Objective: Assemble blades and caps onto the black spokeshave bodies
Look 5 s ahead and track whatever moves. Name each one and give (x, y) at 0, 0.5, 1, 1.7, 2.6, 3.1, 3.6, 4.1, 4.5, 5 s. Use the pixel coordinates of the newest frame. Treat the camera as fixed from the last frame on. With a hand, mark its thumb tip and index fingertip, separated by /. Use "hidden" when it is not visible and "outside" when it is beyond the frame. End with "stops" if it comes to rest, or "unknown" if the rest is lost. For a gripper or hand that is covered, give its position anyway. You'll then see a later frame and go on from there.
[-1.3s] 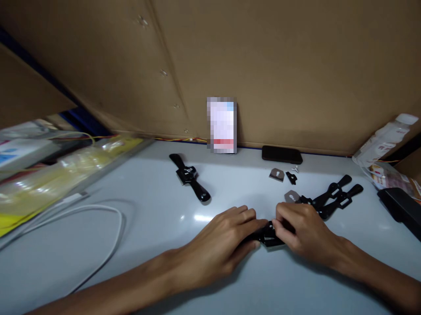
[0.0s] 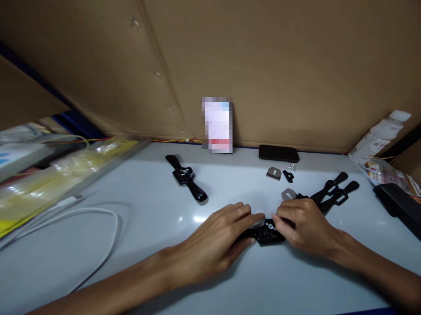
black spokeshave with blade and cap: (269, 232) (267, 233) (268, 232) (268, 232) (269, 233) (273, 231) (272, 233) (269, 233) (267, 232) (248, 194)
left hand: (251, 235)/(267, 224) (252, 235)/(266, 227) (251, 234)/(266, 227) (252, 234)/(266, 227) (251, 234)/(264, 227) (257, 237)/(258, 234) (239, 236)/(251, 245) (251, 232)/(251, 244) (251, 229)/(256, 232) (230, 190)/(243, 182)
right hand: (275, 214)/(285, 233) (267, 225)/(280, 245) (272, 218)/(278, 235) (270, 220)/(278, 234) (271, 219)/(278, 234) (295, 232)/(296, 233) (292, 233)/(290, 238) (269, 229)/(276, 233) (264, 226)/(271, 229) (315, 166)/(309, 168)

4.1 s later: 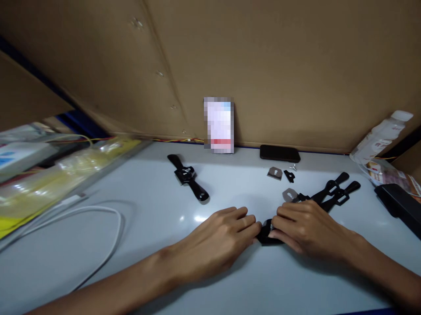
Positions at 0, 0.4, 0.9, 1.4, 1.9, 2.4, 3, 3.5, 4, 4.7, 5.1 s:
black spokeshave with blade and cap: (270, 233) (268, 231) (250, 194) (236, 199) stops
slotted steel blade: (290, 196) (290, 196) (290, 196) (290, 196) (290, 196) (290, 196) (290, 196) (290, 196) hidden hidden (292, 239)
small black cap plate: (289, 176) (289, 176) (289, 176) (289, 176) (289, 176) (289, 176) (289, 176) (289, 176) (280, 186) (267, 202) (267, 202)
silver wing screw: (293, 167) (293, 167) (293, 167) (293, 167) (293, 167) (293, 167) (293, 167) (293, 167) (282, 178) (261, 197) (261, 197)
silver wing screw: hidden hidden (307, 211) (307, 211) (307, 211) (307, 211) (307, 211) (307, 211) (301, 227) (292, 252) (294, 252)
left hand: (253, 232)/(252, 243) (252, 228)/(257, 232) (232, 189)/(244, 181) (246, 204)/(245, 204) (239, 200)/(241, 206) (239, 201)/(242, 206) stops
right hand: (270, 229)/(278, 233) (265, 225)/(272, 228) (317, 166)/(310, 168) (330, 165)/(330, 171) (282, 194)/(302, 220) (316, 164)/(322, 174) (353, 186)/(336, 178) (330, 176)/(324, 167) (274, 204)/(269, 179) (261, 217)/(262, 184) (260, 211)/(260, 185)

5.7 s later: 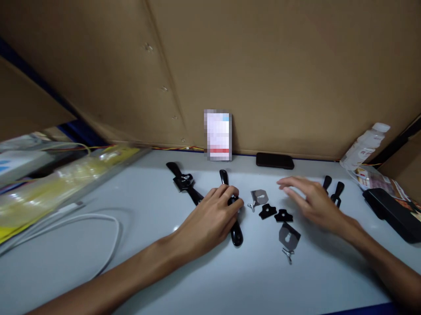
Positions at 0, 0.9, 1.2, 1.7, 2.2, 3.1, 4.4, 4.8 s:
black spokeshave with blade and cap: (232, 205) (232, 205) (232, 205) (231, 205) (227, 204) (225, 205) (225, 200) (193, 198)
black spokeshave body: (324, 191) (307, 179) stops
black spokeshave body: (335, 201) (335, 201) (337, 204) (289, 188) (273, 183) (277, 185) (269, 186) (270, 186)
slotted steel blade: (259, 197) (259, 197) (259, 197) (259, 197) (259, 197) (259, 197) (239, 202) (238, 201)
slotted steel blade: (289, 236) (289, 236) (289, 236) (289, 236) (289, 236) (289, 236) (249, 230) (249, 230)
small black cap plate: (267, 211) (267, 211) (267, 211) (267, 211) (267, 211) (267, 211) (237, 220) (236, 219)
left hand: (234, 208)/(239, 213) (233, 209)/(239, 212) (234, 208)/(239, 212) (231, 209)/(243, 209) (239, 213)/(250, 208) (229, 211)/(244, 210) (235, 194)/(236, 192) (207, 189)/(210, 188)
right hand: (286, 188)/(275, 186) (315, 184)/(310, 183) (339, 210)/(327, 209) (296, 185)/(289, 182) (280, 201)/(273, 198) (291, 191)/(287, 193) (280, 192)/(280, 193) (280, 193)/(280, 193)

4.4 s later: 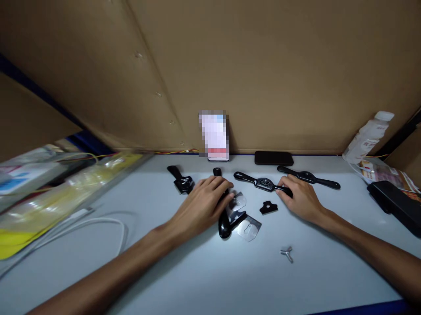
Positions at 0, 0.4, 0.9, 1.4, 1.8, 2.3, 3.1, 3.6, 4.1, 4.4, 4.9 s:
black spokeshave with blade and cap: (222, 200) (193, 199) (191, 194) stops
black spokeshave body: (264, 184) (265, 184) (263, 184) (266, 187) (266, 188) (266, 188) (268, 191) (265, 215) stops
slotted steel blade: (249, 228) (248, 229) (248, 229) (248, 229) (249, 229) (252, 233) (247, 226) (251, 215) (263, 209) (265, 209) (266, 212)
small black cap plate: (237, 219) (220, 223) stops
small black cap plate: (268, 207) (268, 207) (268, 207) (243, 202) hidden hidden hidden hidden hidden hidden hidden
left hand: (233, 193)/(234, 191) (207, 190)/(210, 188) (276, 268)/(293, 238) (243, 209)/(246, 216) (249, 235)/(249, 219) (252, 236)/(260, 223) (251, 225)/(255, 226) (247, 211)/(243, 214) (248, 214)/(254, 206) (244, 216)/(247, 216) (248, 216)/(250, 214)
right hand: (280, 190)/(280, 190) (279, 190)/(280, 191) (278, 191)/(278, 191) (281, 194)/(281, 195) (283, 195)/(281, 196) (282, 195)/(281, 198) (285, 198)/(283, 201) (282, 215)/(282, 219) (270, 205)/(272, 214) (272, 205)/(276, 213) (275, 208)/(277, 214)

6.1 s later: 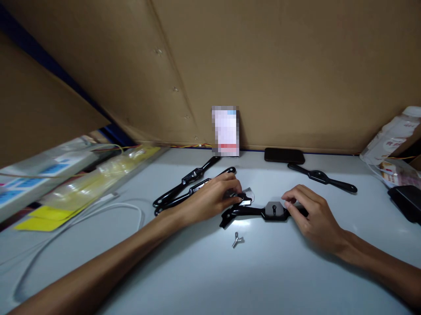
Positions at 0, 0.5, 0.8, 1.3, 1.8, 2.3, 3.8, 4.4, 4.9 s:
black spokeshave body: (275, 212) (274, 212) (274, 212) (275, 212) (273, 213) (270, 214) (278, 220) (275, 221) (274, 220)
small black cap plate: (228, 217) (228, 217) (228, 217) (228, 217) hidden hidden (237, 182) (233, 184) (233, 184)
small black cap plate: (241, 197) (265, 224) (281, 194) (275, 207) (274, 210) (271, 210) (278, 217) (274, 217) (273, 217)
silver wing screw: (234, 195) (234, 195) (232, 194) (233, 187) (249, 198) (264, 228) hidden (274, 211) hidden
silver wing screw: (237, 240) (237, 240) (237, 240) (237, 240) (237, 240) hidden (248, 199) (247, 195) (247, 195)
left hand: (240, 195)/(239, 197) (260, 219)/(261, 226) (229, 189)/(220, 196) (228, 188)/(224, 198) (243, 197)/(241, 207) (257, 224)/(254, 238) (245, 196)/(245, 202) (257, 225)/(264, 220) (256, 223)/(265, 223)
right hand: (288, 200)/(283, 205) (272, 224)/(270, 230) (288, 192)/(291, 202) (281, 201)/(281, 210) (281, 203)/(276, 206) (267, 229)/(264, 218) (276, 207)/(273, 212) (277, 207)/(276, 216) (275, 208)/(274, 219)

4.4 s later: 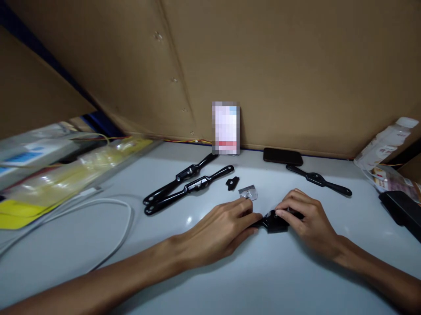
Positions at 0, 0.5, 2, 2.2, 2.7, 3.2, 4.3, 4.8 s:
right hand: (278, 208)/(276, 217) (275, 209)/(273, 221) (276, 210)/(275, 221) (274, 213)/(274, 224) (274, 211)/(279, 221) (273, 211)/(278, 220) (274, 216)/(269, 221) (278, 211)/(285, 227)

